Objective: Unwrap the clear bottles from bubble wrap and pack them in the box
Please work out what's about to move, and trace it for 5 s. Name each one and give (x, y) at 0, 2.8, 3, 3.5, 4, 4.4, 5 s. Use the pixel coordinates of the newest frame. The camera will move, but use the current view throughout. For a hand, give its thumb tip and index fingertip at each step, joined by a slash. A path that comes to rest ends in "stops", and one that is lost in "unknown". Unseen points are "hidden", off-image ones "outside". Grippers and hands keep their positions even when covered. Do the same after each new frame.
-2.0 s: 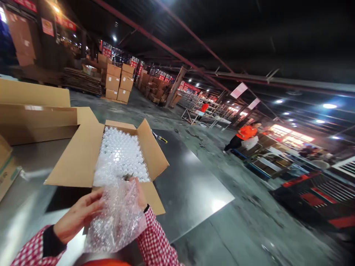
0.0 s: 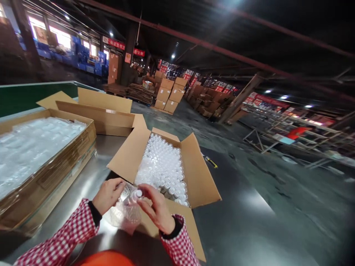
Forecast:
bubble wrap pouch: hidden hidden (142, 177) (146, 170) (142, 192) (136, 211) (143, 208)
right hand: (138, 201)/(137, 189) (157, 182)/(156, 180) (144, 185)/(143, 179) (159, 167)/(156, 169) (164, 178)/(163, 178) (145, 195)/(143, 196) (171, 192)/(173, 190)

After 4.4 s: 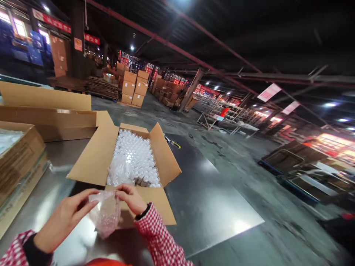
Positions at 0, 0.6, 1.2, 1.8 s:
bubble wrap pouch: (105, 211) (112, 205) (108, 184) (101, 195)
clear bottle with white cap: hidden hidden (113, 184) (98, 203)
left hand: (99, 203)/(99, 197) (100, 195)/(97, 204) (101, 187)/(99, 195) (95, 185)/(94, 193)
right hand: (113, 192)/(112, 194) (144, 180)/(145, 177) (119, 188)/(115, 175) (111, 201)/(115, 179)

